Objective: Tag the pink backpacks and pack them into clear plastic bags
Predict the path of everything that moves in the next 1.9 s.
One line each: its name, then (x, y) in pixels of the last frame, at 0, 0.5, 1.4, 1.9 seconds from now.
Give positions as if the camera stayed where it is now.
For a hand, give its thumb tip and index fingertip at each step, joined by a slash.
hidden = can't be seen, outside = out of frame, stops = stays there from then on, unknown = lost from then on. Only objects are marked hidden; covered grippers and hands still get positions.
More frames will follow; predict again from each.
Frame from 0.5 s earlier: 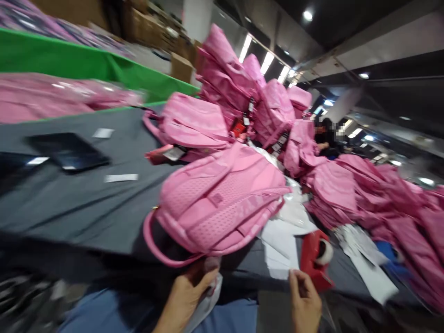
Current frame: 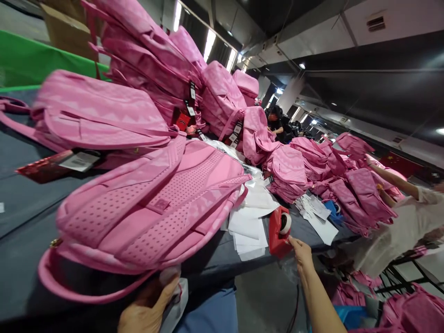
white wrapping paper strip: (175, 298) (171, 308) (166, 306) (168, 307)
left hand: (176, 274)/(170, 276) (181, 277)/(173, 274) (172, 275)/(182, 271) (170, 273)/(180, 273)
right hand: (289, 231)/(287, 240) (263, 252)/(264, 264) (183, 269)/(180, 276) (171, 275)/(170, 278)

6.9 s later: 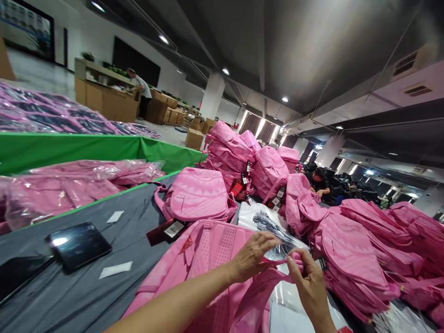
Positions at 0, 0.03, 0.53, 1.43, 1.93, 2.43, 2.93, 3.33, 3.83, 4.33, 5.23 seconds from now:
pink backpack: (212, 282) (213, 283) (214, 285) (212, 272) (200, 328) (210, 306) (216, 282) (211, 287) (207, 279) (212, 290) (205, 316)
left hand: (278, 267)/(280, 250) (280, 265)/(282, 255) (256, 282)/(258, 287) (218, 237)/(217, 220) (205, 263)/(211, 250) (234, 251)/(226, 228) (237, 260)/(229, 237) (234, 263)/(234, 246) (232, 267)/(234, 250) (229, 257)/(234, 242) (217, 325)/(224, 302)
right hand: (290, 255)/(289, 258) (289, 254)/(289, 257) (281, 229)/(285, 232) (242, 244)/(243, 235) (239, 274)/(238, 261) (235, 247)/(238, 242) (252, 243)/(250, 238) (244, 240)/(242, 235) (205, 231)/(211, 226) (217, 259)/(217, 246) outside

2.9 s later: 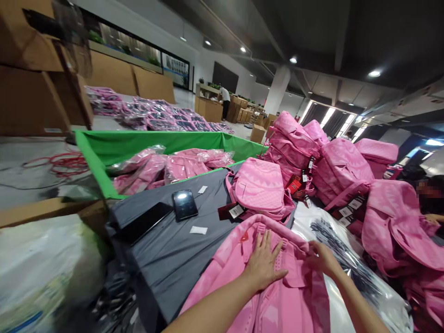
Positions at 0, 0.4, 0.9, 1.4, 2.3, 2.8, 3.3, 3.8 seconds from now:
pink backpack: (267, 282) (262, 284) (259, 273) (263, 290) (255, 319) (259, 313) (265, 302) (266, 280)
left hand: (292, 272)/(285, 240) (288, 272)/(289, 251) (286, 276)/(289, 256) (283, 262)/(289, 246) outside/(274, 313) outside/(270, 322) (281, 304)/(287, 269) (280, 303)/(288, 269)
right hand: (311, 257)/(309, 250) (301, 249)/(298, 242) (261, 223)/(267, 220) (271, 260)/(272, 245) outside outside (291, 289)/(291, 271) (336, 282)/(334, 289)

